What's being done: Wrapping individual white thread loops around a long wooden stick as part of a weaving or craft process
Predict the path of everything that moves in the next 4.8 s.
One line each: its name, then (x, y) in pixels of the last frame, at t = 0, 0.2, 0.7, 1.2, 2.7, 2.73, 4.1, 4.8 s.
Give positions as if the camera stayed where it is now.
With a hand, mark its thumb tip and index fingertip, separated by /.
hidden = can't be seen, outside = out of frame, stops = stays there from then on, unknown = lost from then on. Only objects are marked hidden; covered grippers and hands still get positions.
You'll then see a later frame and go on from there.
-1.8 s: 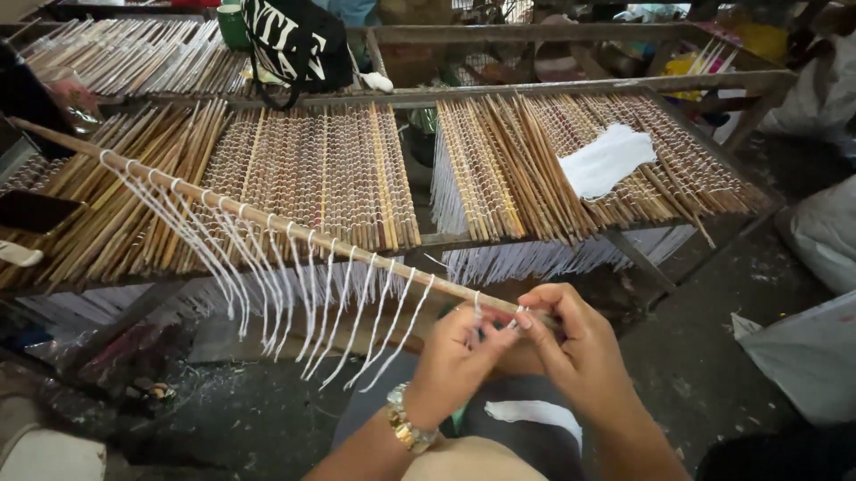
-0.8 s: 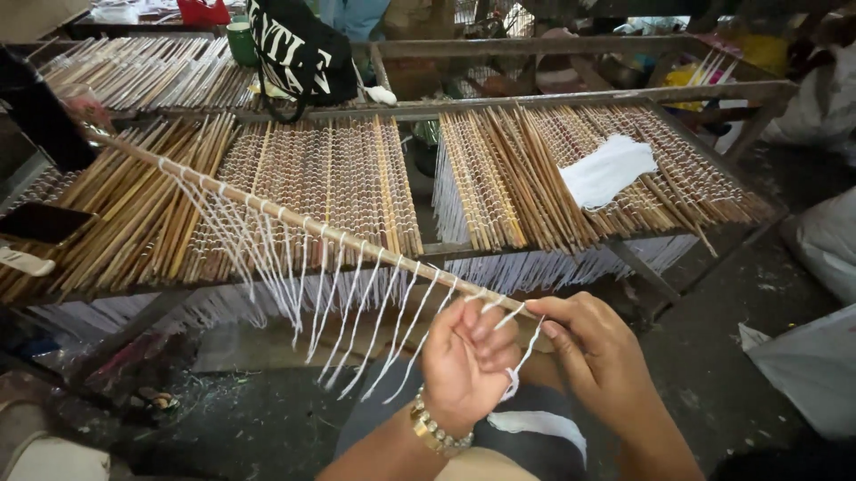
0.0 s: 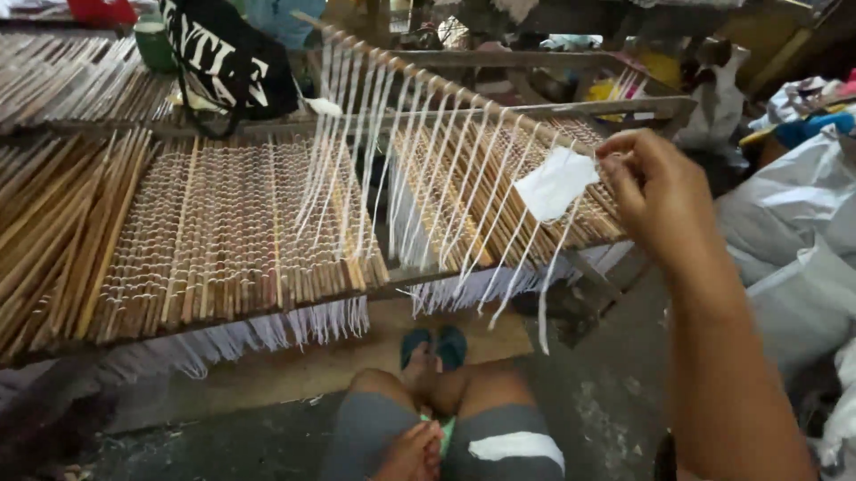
wooden stick with white thread loops: (455, 90) (463, 58) (455, 58) (463, 107) (369, 202) (371, 201) hidden hidden
left hand: (437, 421)/(440, 436) (439, 420)/(441, 434) (441, 433)/(452, 440) (442, 438)/(450, 447) (440, 441)/(456, 455) (438, 441)/(454, 456) (424, 431)/(433, 435) (469, 450)/(470, 430)
right hand: (610, 162)/(601, 156) (579, 111)/(581, 100) (512, 107)/(509, 100) (506, 186)/(507, 173) (402, 264)/(402, 256) (401, 263)/(400, 254) (560, 209)/(555, 205) (533, 431)/(526, 427)

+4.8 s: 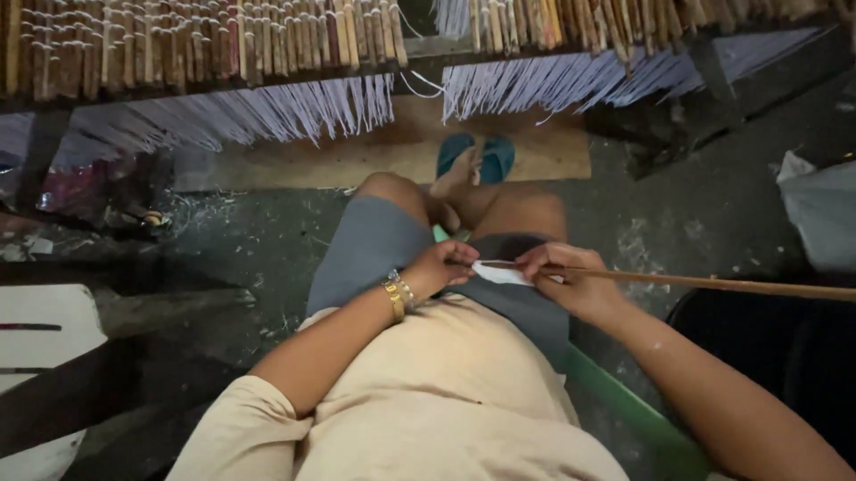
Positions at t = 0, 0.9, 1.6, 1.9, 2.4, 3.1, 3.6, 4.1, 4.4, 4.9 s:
wooden stick with white thread loops: (695, 282) (712, 245) (349, 84) (556, 186) (534, 175) (537, 176) (526, 167) (538, 166) (547, 168) (560, 158)
bundle of white thread loops: (500, 273) (530, 254) (427, 208) (550, 239) (549, 238) (533, 247) (549, 199) (548, 227) (530, 234) (550, 218)
left hand: (469, 269)/(475, 252) (499, 221)/(495, 200) (345, 94)/(353, 74) (380, 152)/(410, 143) (556, 221)/(570, 193) (544, 202)/(556, 202) (548, 192)/(547, 191) (510, 182)/(521, 203) (529, 185)/(532, 203) (478, 155)/(475, 146)
right hand: (530, 274)/(522, 270) (580, 225)/(589, 220) (650, 225)/(643, 199) (603, 226)/(597, 198) (640, 212)/(606, 192) (587, 221)/(596, 199) (577, 210)/(589, 188) (579, 195)/(599, 193) (581, 197)/(593, 174) (620, 188)/(599, 169)

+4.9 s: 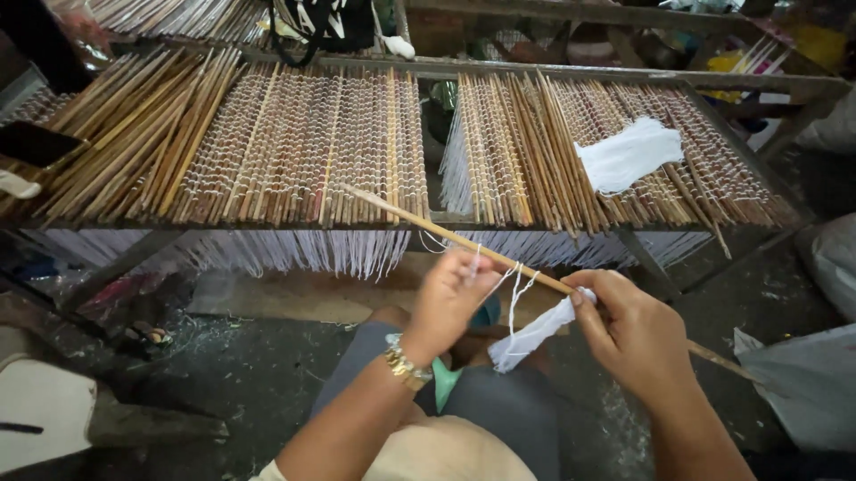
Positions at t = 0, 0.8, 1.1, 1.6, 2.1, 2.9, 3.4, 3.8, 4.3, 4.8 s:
wooden stick with white thread loops: (542, 278) (562, 275) (569, 270) (605, 256) (507, 266) (490, 248) (490, 260) (476, 256) (480, 254) (488, 262)
bundle of white thread loops: (538, 331) (532, 324) (547, 326) (579, 333) (521, 332) (538, 325) (520, 339) (525, 340) (525, 335) (527, 344)
left hand: (492, 273)/(489, 269) (393, 215)/(398, 225) (407, 217)/(412, 232) (424, 317)/(430, 320) (516, 275)/(524, 264) (533, 303)/(527, 290) (521, 282)/(534, 290) (535, 300)/(530, 303) (542, 302)/(541, 295) (532, 292)/(533, 292)
right hand: (579, 296)/(566, 288) (576, 283)/(575, 283) (589, 279)/(591, 278) (633, 279)/(637, 271) (586, 293)/(571, 288) (566, 300)/(574, 294) (561, 301)/(570, 299) (555, 299)/(572, 305) (565, 293)/(569, 300) (566, 301)/(576, 288)

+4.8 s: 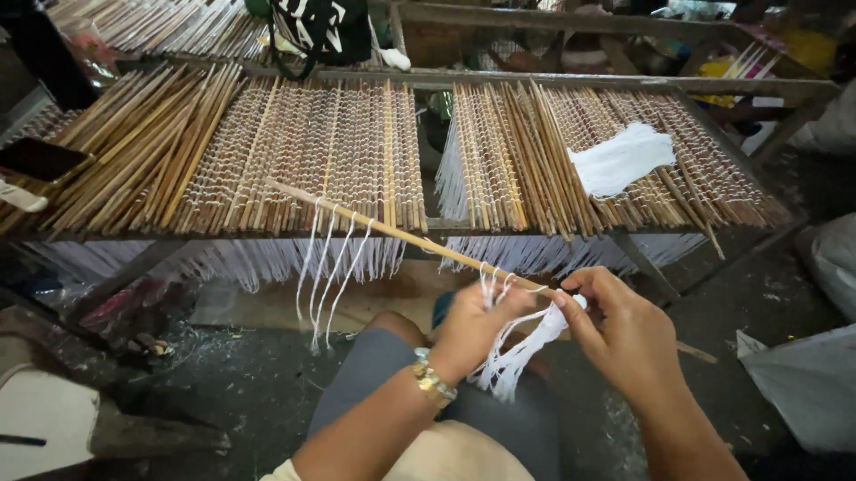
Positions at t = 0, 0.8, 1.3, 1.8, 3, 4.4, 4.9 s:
wooden stick with white thread loops: (484, 267) (492, 258) (538, 245) (541, 257) (438, 237) stops
bundle of white thread loops: (524, 347) (513, 352) (556, 333) (570, 334) (525, 342) (529, 346) (549, 307)
left hand: (528, 295)/(529, 296) (446, 245)/(450, 264) (400, 253)/(419, 284) (515, 316)/(518, 315) (512, 281)/(525, 292) (534, 303)/(525, 290) (553, 313)/(535, 298)
right hand: (561, 304)/(571, 290) (561, 295)/(561, 289) (608, 280)/(618, 275) (608, 297)/(597, 278) (558, 295)/(571, 302) (562, 290)/(566, 298) (574, 287)/(561, 293)

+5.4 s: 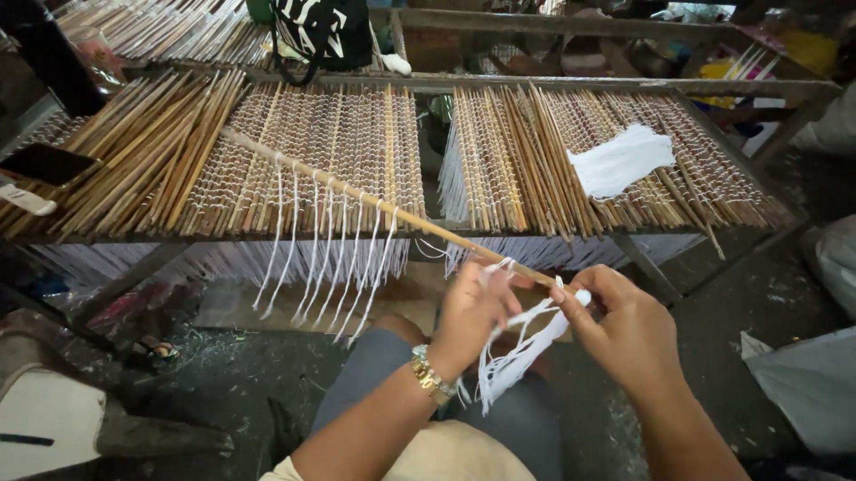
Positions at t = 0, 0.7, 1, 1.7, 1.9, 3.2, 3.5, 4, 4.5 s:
wooden stick with white thread loops: (445, 235) (457, 239) (457, 237) (471, 234) (476, 233) (406, 218) (400, 213) (390, 206) (389, 201)
bundle of white thread loops: (526, 350) (531, 342) (550, 351) (530, 329) (544, 331) (524, 340) (543, 343) (533, 331) (538, 354)
left hand: (513, 288)/(516, 292) (505, 280)/(510, 276) (493, 267)/(491, 271) (414, 222)/(422, 234) (429, 224)/(431, 241) (533, 288)/(543, 292) (538, 290)/(540, 296) (522, 281)/(532, 275) (549, 295)/(554, 300)
right hand: (560, 297)/(574, 303) (569, 296)/(585, 295) (586, 291)/(591, 294) (574, 282)/(581, 289) (580, 276)/(588, 285) (564, 294)/(574, 295) (566, 292)/(576, 295) (574, 288)/(576, 297) (585, 287)/(572, 283)

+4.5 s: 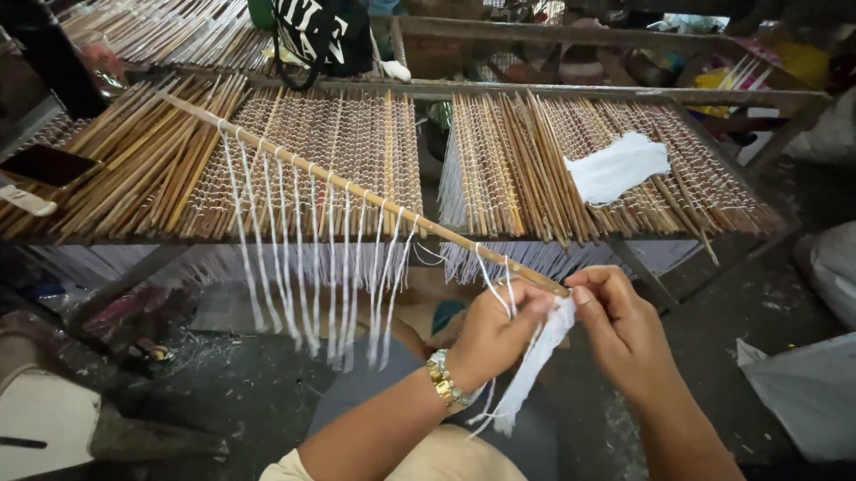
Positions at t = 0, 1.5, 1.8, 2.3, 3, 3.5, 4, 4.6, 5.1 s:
wooden stick with white thread loops: (388, 204) (403, 205) (409, 208) (413, 203) (460, 197) (395, 222) (384, 205) (371, 218) (233, 237)
bundle of white thread loops: (535, 357) (554, 353) (552, 343) (533, 352) (570, 340) (518, 335) (521, 337) (519, 342) (646, 320)
left hand: (547, 298)/(551, 304) (520, 282)/(531, 276) (495, 265)/(501, 267) (436, 229)/(445, 246) (458, 361)/(455, 372) (529, 291)/(535, 302) (515, 276)/(533, 287) (525, 285)/(536, 276) (352, 249)/(368, 245)
right hand: (582, 291)/(569, 287) (574, 288)/(594, 303) (583, 286)/(569, 282) (572, 283)/(566, 284) (611, 275)/(606, 270) (574, 299)/(569, 286) (580, 295)/(569, 284) (558, 304)/(550, 291) (712, 302)/(707, 295)

